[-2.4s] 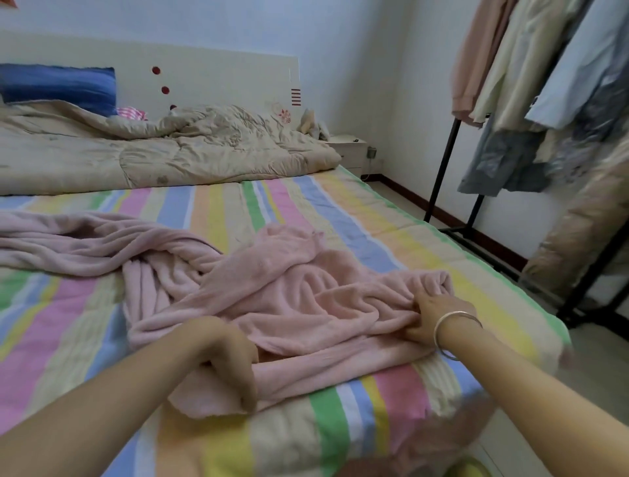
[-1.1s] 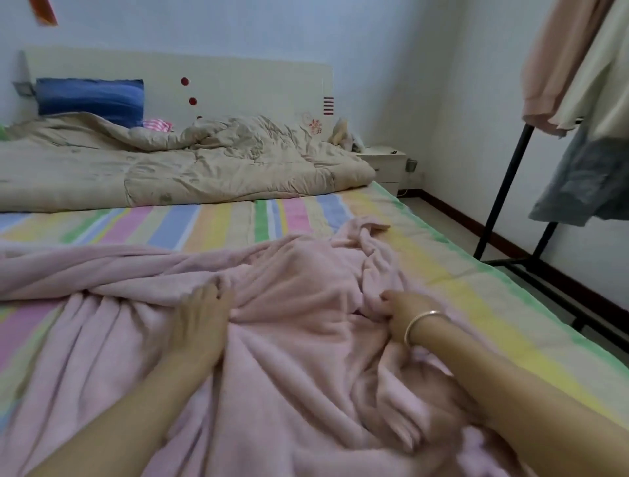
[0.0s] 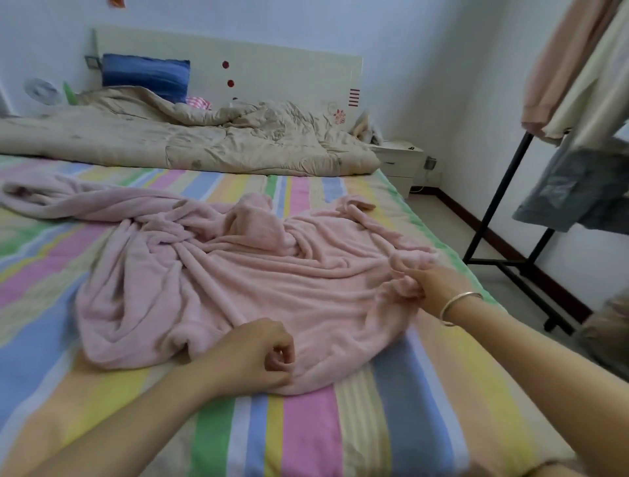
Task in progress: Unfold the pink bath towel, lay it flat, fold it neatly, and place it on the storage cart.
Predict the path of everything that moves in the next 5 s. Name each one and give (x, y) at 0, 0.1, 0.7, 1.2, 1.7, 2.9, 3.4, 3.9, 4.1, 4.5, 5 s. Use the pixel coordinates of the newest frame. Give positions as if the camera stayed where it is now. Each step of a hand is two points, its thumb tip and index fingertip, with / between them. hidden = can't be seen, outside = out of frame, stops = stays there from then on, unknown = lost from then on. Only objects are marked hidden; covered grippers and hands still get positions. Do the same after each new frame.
pink bath towel: (231, 266) (230, 274) (244, 292) (257, 293) (268, 298) (264, 287) (274, 264) (296, 264) (309, 259) (301, 261) (294, 258)
left hand: (292, 376)/(284, 364) (279, 375)/(273, 361) (256, 446)/(259, 431) (240, 450)/(241, 437) (290, 455)/(250, 445) (286, 353)/(267, 324) (306, 227)/(314, 217) (299, 223)/(298, 220) (318, 207)/(323, 197) (333, 220)/(338, 210) (315, 204)/(319, 199)
right hand: (406, 288)/(401, 275) (450, 308)/(451, 304) (496, 363)/(532, 347) (583, 407)/(567, 401) (460, 371)/(460, 350) (429, 341)/(439, 323) (371, 243)/(380, 229) (428, 224)/(424, 229) (446, 228)/(447, 238) (411, 231)/(415, 219) (386, 212)/(392, 203)

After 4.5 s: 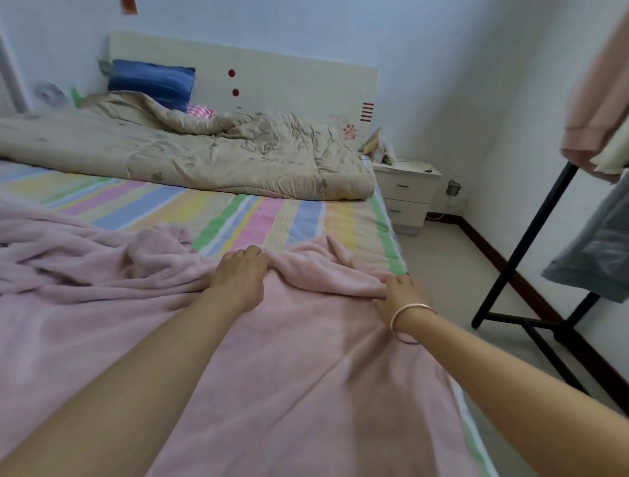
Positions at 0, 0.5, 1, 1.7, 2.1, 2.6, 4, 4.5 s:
pink bath towel: (197, 329) (195, 320) (210, 308) (184, 362) (188, 355) (235, 296) (278, 262) (277, 264)
left hand: (256, 271)/(269, 257) (240, 244)/(252, 238) (247, 270)/(247, 271) (248, 329)/(254, 286) (247, 309)/(239, 290) (241, 211)/(240, 209) (263, 227)/(254, 219) (264, 227)/(264, 224)
right hand: (374, 296)/(385, 275) (345, 262)/(359, 248) (341, 252)/(346, 250) (372, 322)/(389, 306) (381, 370)/(379, 322) (379, 273)/(376, 272) (358, 222)/(362, 216) (366, 224)/(379, 224)

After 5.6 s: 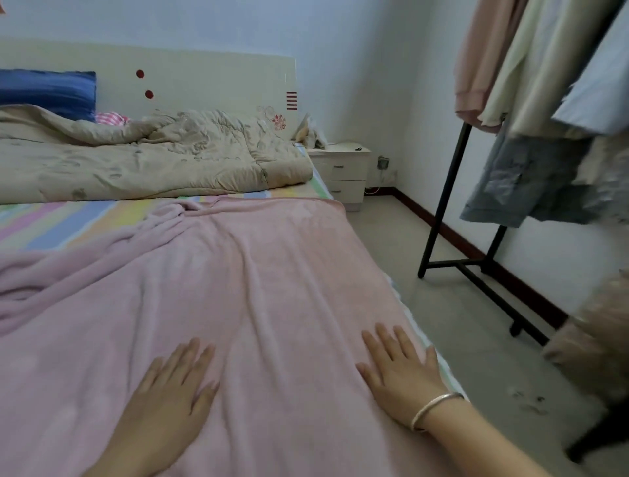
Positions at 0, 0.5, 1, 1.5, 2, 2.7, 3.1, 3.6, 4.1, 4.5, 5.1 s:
pink bath towel: (206, 325) (112, 417) (63, 413) (40, 414) outside outside outside outside (66, 433) (31, 405) outside
left hand: (207, 375)/(198, 371) outside outside outside outside outside outside outside outside outside outside
right hand: (361, 358)/(364, 325) outside/(363, 438) outside outside outside outside outside outside outside (77, 467)/(128, 403) outside

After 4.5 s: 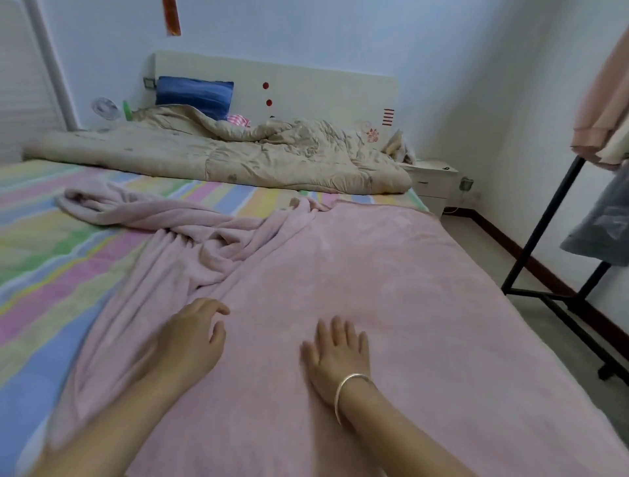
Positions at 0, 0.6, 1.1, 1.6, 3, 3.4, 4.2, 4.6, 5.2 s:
pink bath towel: (280, 300) (223, 278) (95, 282) (158, 280) (30, 267) (66, 269) outside outside outside
left hand: (216, 327)/(226, 317) (4, 304)/(21, 312) outside outside outside outside outside outside outside
right hand: (310, 339)/(325, 316) (92, 287)/(126, 263) outside (39, 259)/(82, 235) outside (84, 202)/(120, 183) outside outside outside

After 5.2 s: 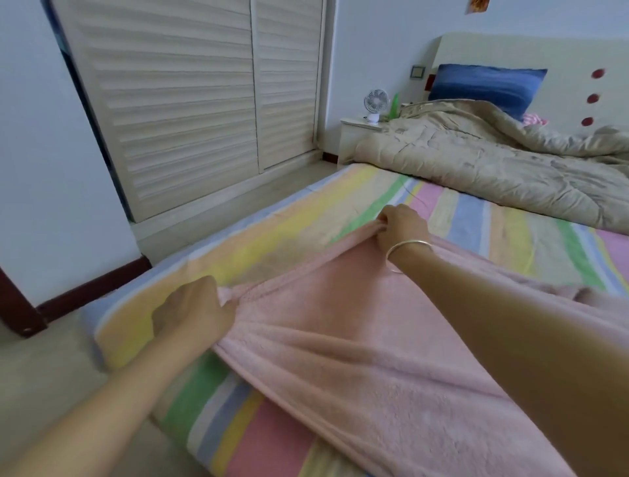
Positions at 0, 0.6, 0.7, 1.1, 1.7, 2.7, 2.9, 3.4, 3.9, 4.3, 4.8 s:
pink bath towel: (472, 374) (332, 312) (330, 308) (342, 316) (409, 365) outside outside (530, 401) (493, 341) (509, 350) (452, 293)
left hand: (231, 294)/(216, 303) (139, 270)/(122, 280) (149, 276)/(135, 281) (152, 282)/(139, 286) (161, 307)/(173, 272) outside outside (319, 323)/(315, 299) (431, 233)/(432, 229) (461, 274)/(446, 253) (394, 229)/(382, 227)
right hand: (387, 224)/(381, 220) (285, 193)/(279, 188) (280, 200)/(278, 195) (254, 262)/(261, 226) (189, 394)/(195, 367) unknown

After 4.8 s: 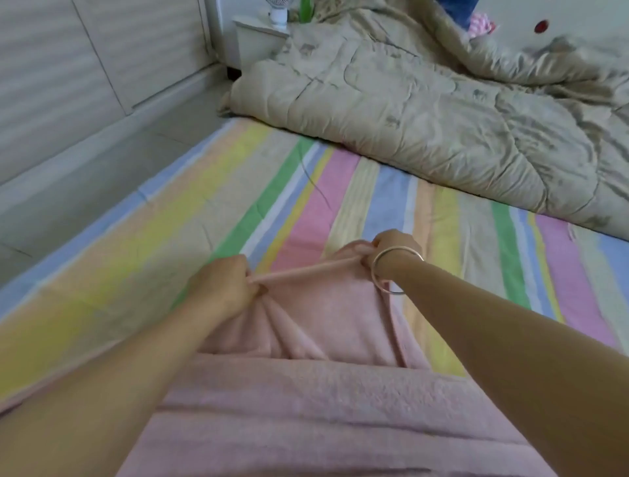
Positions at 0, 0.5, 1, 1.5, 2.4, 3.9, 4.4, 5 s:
pink bath towel: (344, 403) (270, 267) (256, 242) (251, 269) (143, 370) (623, 457) (609, 399) (579, 382)
left hand: (266, 283)/(246, 281) (200, 188)/(170, 194) (205, 196)/(185, 203) (156, 191)/(168, 212) outside (605, 428)/(544, 396) (578, 288)/(561, 254) (539, 254)/(536, 254)
right hand: (368, 254)/(375, 261) (274, 114)/(277, 120) (247, 136)/(251, 139) (182, 204)/(205, 181) (87, 263)/(96, 255) outside/(593, 386) outside outside

